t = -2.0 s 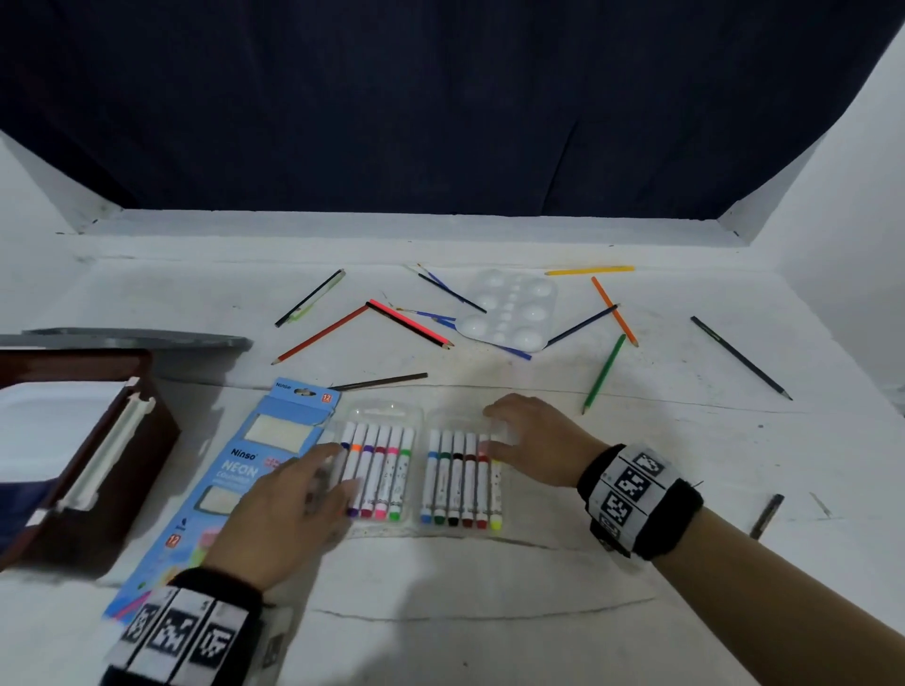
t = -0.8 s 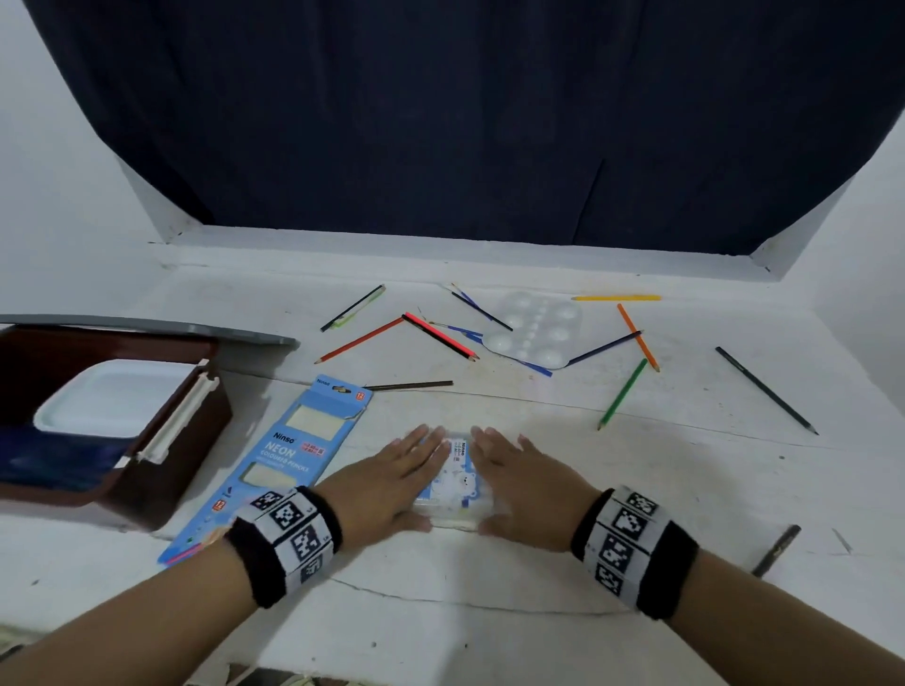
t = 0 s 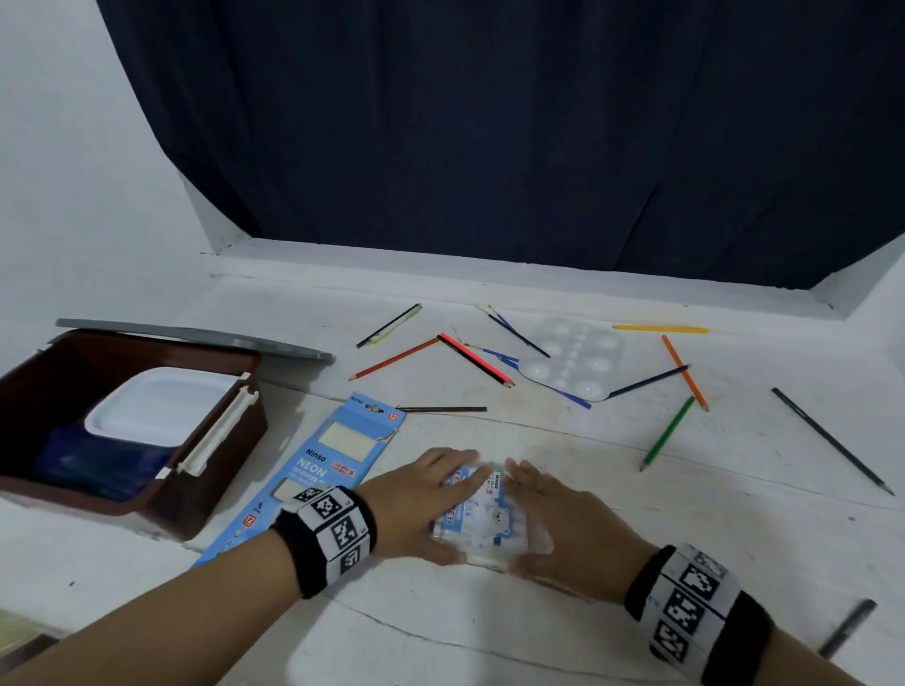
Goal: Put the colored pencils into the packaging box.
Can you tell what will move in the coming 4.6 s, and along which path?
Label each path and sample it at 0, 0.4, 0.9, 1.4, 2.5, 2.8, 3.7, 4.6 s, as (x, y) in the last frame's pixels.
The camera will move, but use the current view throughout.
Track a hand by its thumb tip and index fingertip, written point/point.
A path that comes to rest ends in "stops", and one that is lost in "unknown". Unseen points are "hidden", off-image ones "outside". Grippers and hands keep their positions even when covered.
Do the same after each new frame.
clear plastic marker case: (481, 512) (444, 491) (159, 439) (29, 428) (82, 420) (68, 425) stops
blue colored pencil packaging box: (311, 474) (311, 474) (311, 474) (311, 474) (311, 474) (311, 474) (401, 532) (426, 534)
left hand: (467, 555)/(491, 463) (443, 549)/(448, 454) (62, 497)/(71, 412) outside (12, 420)/(59, 387) (47, 404)/(75, 395) (215, 454)/(220, 427) (186, 446)/(203, 422)
right hand: (493, 553)/(498, 458) (494, 477)/(498, 435) (220, 422)/(221, 410) (118, 454)/(134, 390) (104, 419)/(127, 396) (244, 438)/(248, 425) (387, 553)/(420, 529) (291, 473)/(287, 468)

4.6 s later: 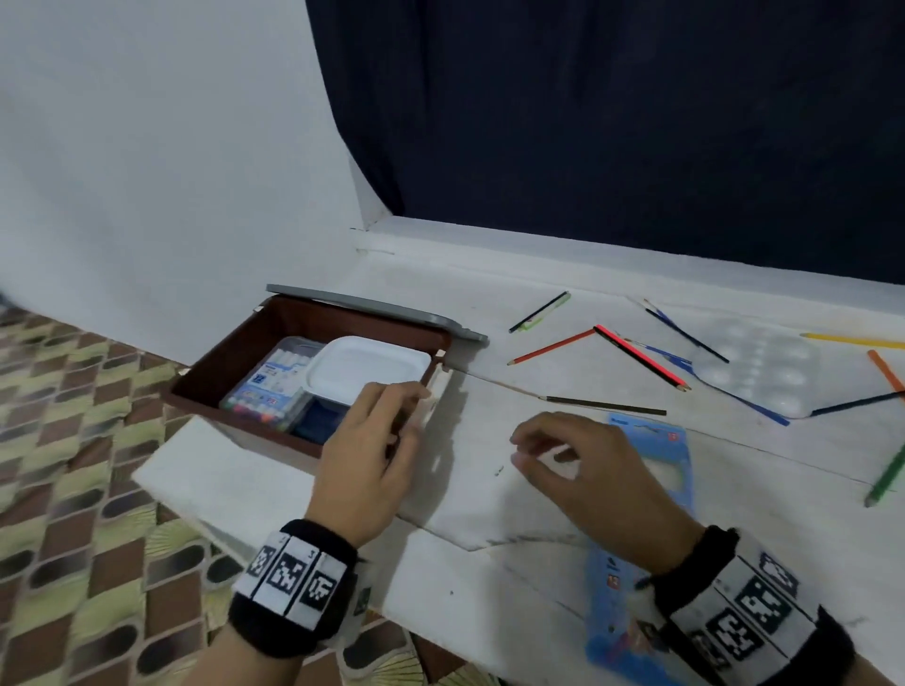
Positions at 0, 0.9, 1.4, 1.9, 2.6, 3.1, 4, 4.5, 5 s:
clear plastic marker case: (276, 383) (294, 381) (282, 370) (271, 363) (281, 380) (305, 385) stops
plastic container with white lid: (365, 371) (365, 371) (375, 377) (373, 374) (339, 350) (298, 342) (288, 361) (292, 359) (288, 354)
blue zippered pencil pouch: (320, 421) (320, 421) (320, 421) (320, 421) (320, 421) (320, 421) (336, 424) (316, 401) (338, 352)
left hand: (419, 417)/(429, 397) (283, 420)/(314, 354) (273, 412)/(296, 366) (256, 397)/(285, 373) (274, 409)/(289, 342) (228, 362)/(250, 326) (261, 386)/(288, 365) (259, 375)/(287, 352) (265, 365)/(291, 337)
right hand: (516, 458)/(513, 452) (343, 438)/(319, 417) (332, 444)/(320, 442) (336, 434)/(317, 432) (335, 340)/(327, 349) (283, 352)/(272, 363) (357, 432)/(372, 408) (358, 364)/(340, 372) (392, 297)/(369, 318)

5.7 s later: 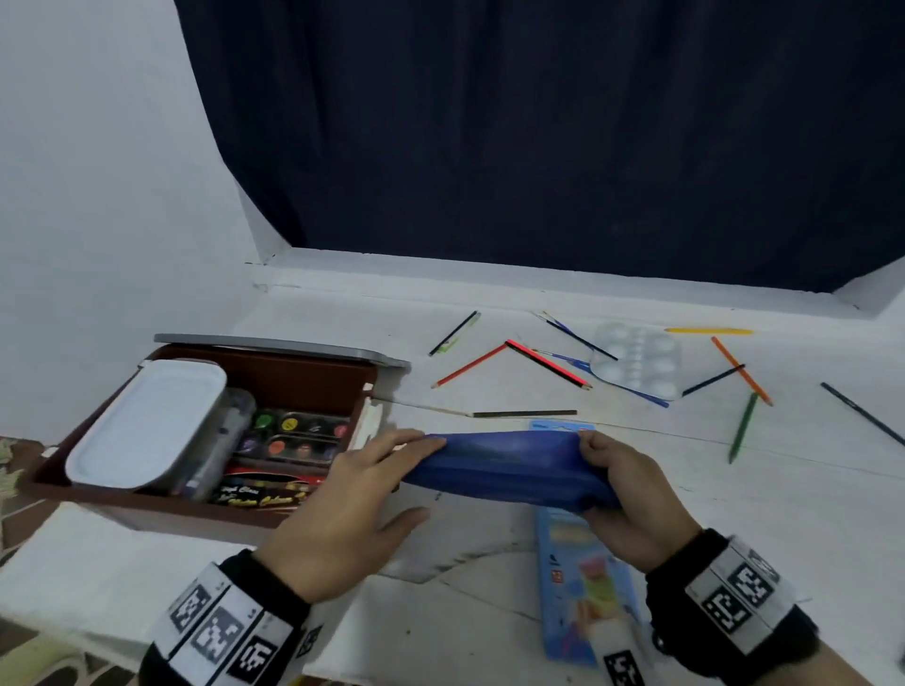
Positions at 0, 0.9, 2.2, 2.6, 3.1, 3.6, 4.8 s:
blue zippered pencil pouch: (509, 468) (552, 449) (544, 416) (537, 416) (535, 412) (544, 420) (563, 421)
light green pen: (457, 337) (457, 337) (457, 337) (457, 337) (474, 343) (532, 314) hidden
left hand: (432, 511)/(451, 442) (472, 442)/(479, 447) (480, 415)/(489, 411) (472, 415)/(478, 415) (469, 423)/(487, 394) (471, 424)/(509, 394) (495, 416)/(527, 393)
right hand: (577, 448)/(558, 445) (477, 414)/(486, 424) (539, 332)/(539, 336) (475, 338)/(458, 334) (488, 334)/(476, 336) (537, 306)/(534, 300) (639, 379)/(628, 366)

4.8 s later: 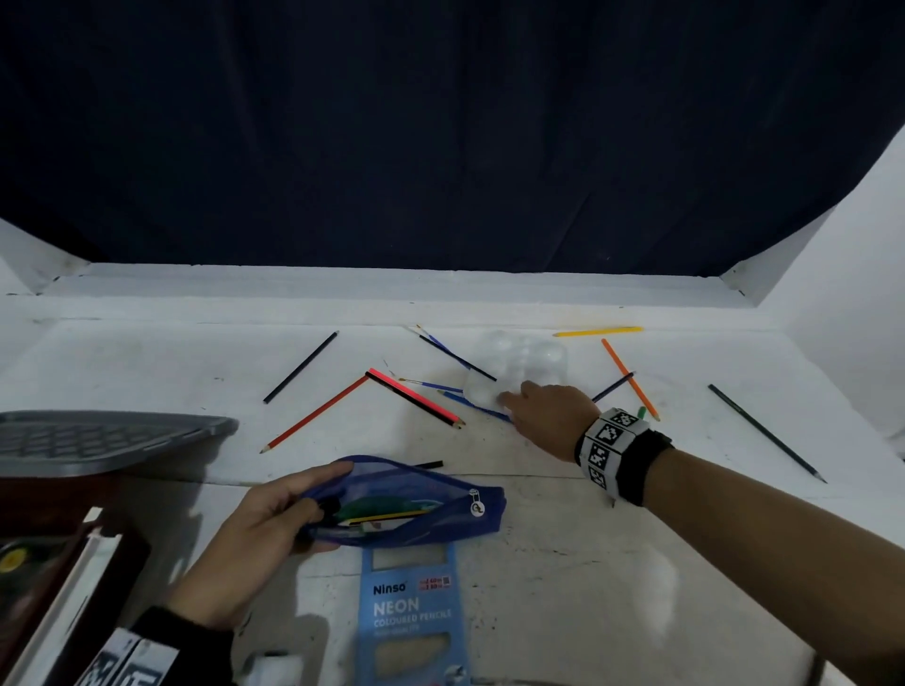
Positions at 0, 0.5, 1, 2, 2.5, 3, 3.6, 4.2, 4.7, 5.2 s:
blue zippered pencil pouch: (400, 505) (403, 504) (414, 511) (384, 561) (440, 603) (413, 598) (463, 593) (400, 626) outside outside
white paint palette: (515, 368) (527, 347) (573, 449) (558, 588) (554, 572) stops
left hand: (312, 508)/(354, 471) (316, 500)/(357, 466) (328, 498)/(367, 470) (289, 547)/(332, 527) (408, 582)/(409, 573) (495, 573)/(455, 583) (366, 558)/(330, 584) (317, 645)/(297, 673) outside outside
right hand: (514, 411)/(505, 393) (558, 358)/(544, 343) (607, 520)/(590, 450) (533, 585)/(519, 516) (496, 582)/(490, 569) (497, 564)/(493, 566) (549, 546)/(555, 564) (437, 615)/(433, 586) (164, 678)/(112, 614) outside

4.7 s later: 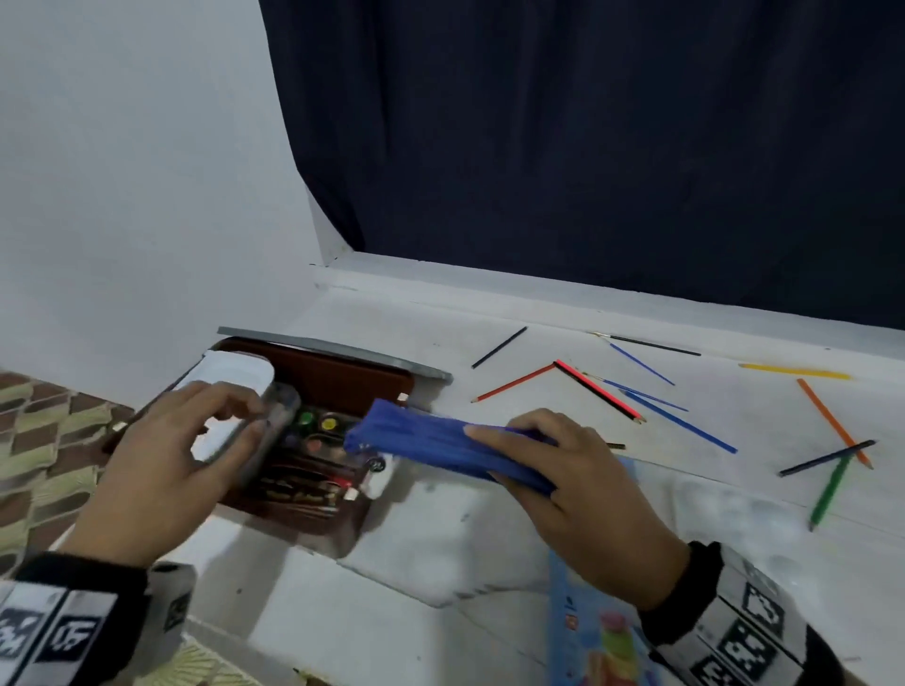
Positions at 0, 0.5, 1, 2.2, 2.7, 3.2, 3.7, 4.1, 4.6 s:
plastic container with white lid: (219, 396) (209, 387) (207, 390) (211, 393) (314, 426) (322, 418) stops
blue zippered pencil pouch: (452, 446) (337, 442) (271, 458) (293, 478) (309, 482) stops
white paint palette: (742, 545) (742, 545) (742, 545) (742, 545) (742, 545) (742, 545) (742, 545) (742, 545) (755, 577)
left hand: (260, 421)/(265, 417) (199, 442)/(244, 397) (203, 445)/(237, 404) (177, 429)/(217, 415) (233, 434)/(265, 442) (228, 436)/(281, 416) (266, 424)/(295, 390) (426, 446)/(433, 441) (549, 462)/(557, 430)
right hand: (499, 475)/(471, 430) (351, 473)/(326, 459) (265, 469)/(283, 434) (291, 479)/(319, 450) (308, 475)/(289, 428) (312, 465)/(314, 424) (335, 424)/(341, 397) (582, 491)/(574, 474) (736, 557)/(712, 525)

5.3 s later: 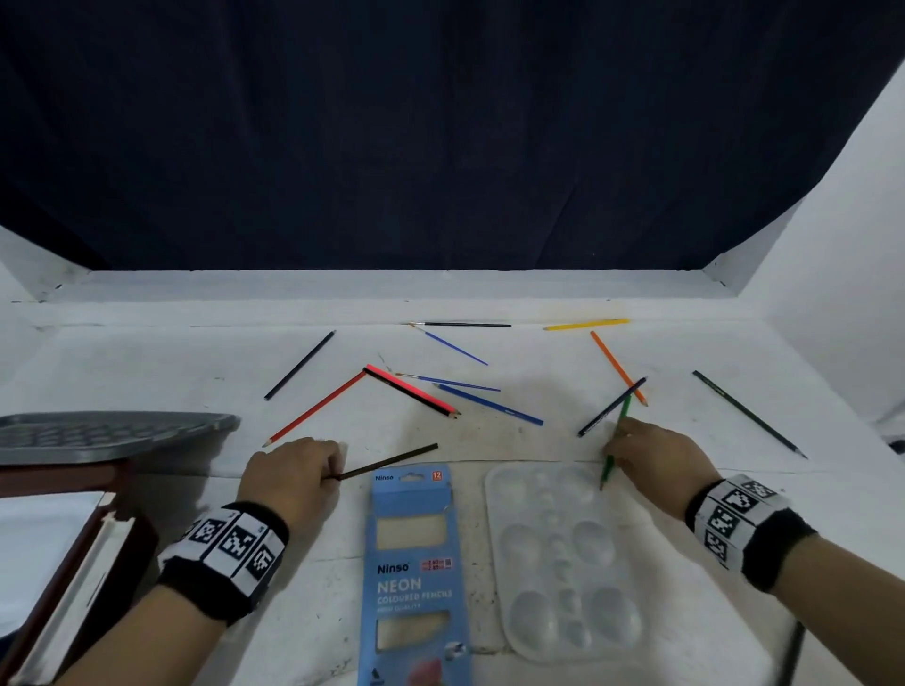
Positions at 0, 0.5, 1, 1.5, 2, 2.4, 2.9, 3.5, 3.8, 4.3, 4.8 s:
brown colored pencil: (386, 461) (334, 433) (367, 469) (376, 470) (371, 485) (375, 491) (368, 500) (372, 494) stops
green colored pencil: (617, 440) (537, 397) (438, 480) (422, 483) (414, 467) (412, 467) (408, 480) (385, 501) (376, 521) (386, 536) (386, 536)
left hand: (330, 469)/(337, 472) (327, 373)/(327, 382) (342, 405)/(357, 420) (371, 414)/(379, 428) (362, 428)/(369, 440) (383, 434)/(367, 443) (370, 513)/(360, 457) (369, 580)/(361, 493) (377, 568)/(365, 487) (388, 558)/(374, 476) (514, 485)/(514, 449)
right hand: (623, 457)/(605, 455) (540, 380)/(538, 384) (446, 454)/(449, 449) (417, 469)/(426, 462) (407, 458)/(406, 452) (401, 447)/(409, 449) (402, 467)/(410, 470) (381, 520)/(376, 492) (393, 532)/(375, 540) (416, 523)/(396, 507) (649, 506)/(639, 486)

